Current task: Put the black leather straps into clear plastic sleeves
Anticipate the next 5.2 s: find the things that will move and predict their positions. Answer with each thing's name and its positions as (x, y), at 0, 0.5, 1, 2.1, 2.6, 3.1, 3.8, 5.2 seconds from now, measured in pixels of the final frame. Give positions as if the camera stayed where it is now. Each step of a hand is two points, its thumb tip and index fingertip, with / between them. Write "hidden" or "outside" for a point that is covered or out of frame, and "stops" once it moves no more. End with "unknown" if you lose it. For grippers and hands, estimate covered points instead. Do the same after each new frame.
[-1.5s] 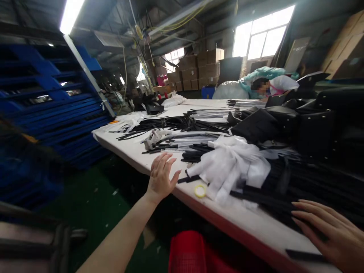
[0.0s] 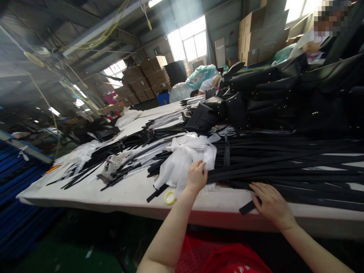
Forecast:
clear plastic sleeve: hidden (197, 151) (210, 184) (219, 225) (210, 211) (202, 215) (204, 211) hidden
black leather strap: hidden hidden hidden hidden hidden hidden (274, 172) (261, 189)
left hand: (206, 169)/(206, 164) (203, 158)/(204, 158) (211, 192)/(216, 193) (217, 210)/(219, 211) (202, 199)/(204, 202) (192, 196)/(190, 200) (206, 209)/(203, 212) unknown
right hand: (254, 195)/(249, 186) (254, 196)/(250, 187) (194, 155)/(192, 163) (217, 252)/(207, 246) (208, 216)/(208, 220) (212, 197)/(211, 198) (225, 185)/(217, 184) (243, 201)/(241, 206)

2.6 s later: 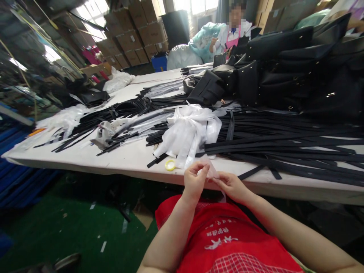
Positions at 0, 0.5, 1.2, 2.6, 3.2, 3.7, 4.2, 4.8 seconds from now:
clear plastic sleeve: (214, 176) (204, 180) (208, 176) hidden (221, 185) (227, 193) (228, 186) (229, 178)
black leather strap: hidden hidden (281, 146) (269, 159) (270, 160) (242, 170) (242, 159) (240, 164)
left hand: (209, 165)/(208, 168) (198, 163)/(195, 166) (210, 174)/(206, 177) unknown
right hand: (212, 180)/(210, 184) (214, 166)/(212, 167) (228, 156)/(220, 156) (248, 169)/(243, 173) (250, 169)/(245, 175) (240, 164)/(232, 164) (243, 162)/(233, 159) (240, 161)/(228, 161)

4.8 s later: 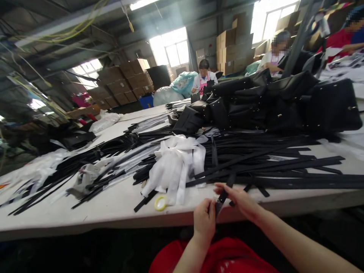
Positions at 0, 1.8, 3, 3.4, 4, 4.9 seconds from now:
clear plastic sleeve: (219, 207) (271, 190) (248, 184) stops
black leather strap: (226, 190) (267, 193) (244, 185) stops
clear plastic sleeve: hidden hidden hidden hidden (177, 178) (199, 232)
left hand: (212, 201)/(217, 209) (219, 216)/(216, 222) (167, 208)/(160, 204) (180, 191)/(178, 188) (180, 192)/(182, 193) (186, 203)/(193, 208)

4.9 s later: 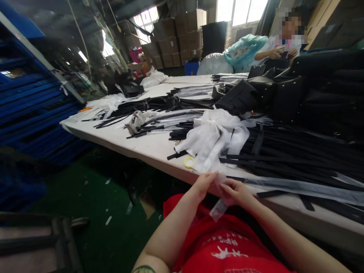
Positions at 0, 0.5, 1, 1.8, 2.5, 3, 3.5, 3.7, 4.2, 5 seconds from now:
clear plastic sleeve: (221, 197) (229, 194) (230, 197) (231, 201) (232, 199) (230, 198) (231, 195) (238, 196) (229, 199) (229, 206)
black leather strap: hidden hidden hidden hidden (299, 166) (325, 172) (299, 164) (287, 165) (289, 172) (291, 170)
left hand: (218, 171)/(220, 178) (225, 169)/(224, 172) (230, 179)/(230, 181) (232, 185)/(227, 191) (239, 193)/(231, 197) (232, 192)/(232, 197) (236, 192)/(232, 197) (241, 203)/(238, 206) (232, 204)/(230, 206) (244, 199)/(239, 207)
right hand: (220, 187)/(220, 190) (232, 209)/(231, 216) (230, 205)/(229, 211) (237, 179)/(232, 180) (253, 162)/(257, 160) (259, 154)/(260, 159) (258, 181)/(255, 188) (243, 184)/(235, 188) (263, 182)/(253, 182) (251, 183)/(240, 185)

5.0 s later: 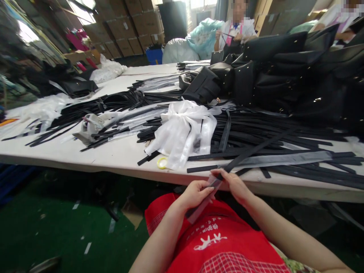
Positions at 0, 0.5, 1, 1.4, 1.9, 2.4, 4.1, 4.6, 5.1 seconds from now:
clear plastic sleeve: (204, 199) (217, 187) (221, 183) (221, 183) (217, 182) (221, 185) (281, 160) stops
black leather strap: (250, 152) (243, 153) (241, 161) (234, 168) (225, 172) (225, 177) (275, 160) stops
clear plastic sleeve: hidden hidden hidden hidden hidden hidden hidden (191, 134) (193, 124)
left hand: (215, 188)/(213, 196) (221, 187)/(217, 196) (226, 182)/(222, 191) (224, 182)/(222, 190) (222, 180)/(220, 186) (228, 181)/(224, 188) (164, 169)/(160, 162) (195, 145)/(195, 140) (203, 137)/(205, 136)
right hand: (220, 171)/(212, 175) (222, 171)/(211, 175) (238, 161)/(228, 161) (238, 157)/(227, 157) (232, 160)/(223, 164) (223, 175)/(219, 174) unknown

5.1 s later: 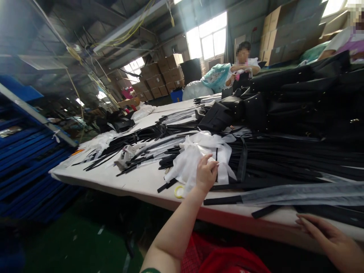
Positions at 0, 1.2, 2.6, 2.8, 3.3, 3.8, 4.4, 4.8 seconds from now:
clear plastic sleeve: (207, 153) (228, 232) (238, 236) (236, 242) (241, 244) (208, 230) (206, 227) (206, 227)
black leather strap: hidden (277, 185) (276, 184) (272, 183) (259, 184) (279, 190) (279, 195) (280, 195)
left hand: (217, 166)/(219, 165) (226, 207)/(234, 221) (216, 214)/(214, 219) (214, 218)/(209, 225) (217, 224)/(210, 228) (211, 232)/(203, 234) (208, 236)/(202, 237) (209, 238)/(203, 237)
right hand: (297, 220)/(292, 216) (236, 258)/(230, 250) (234, 186)/(231, 189) (230, 180)/(231, 185) (248, 185)/(247, 188) (273, 188)/(273, 193) (274, 192)/(274, 196) (272, 193)/(274, 197)

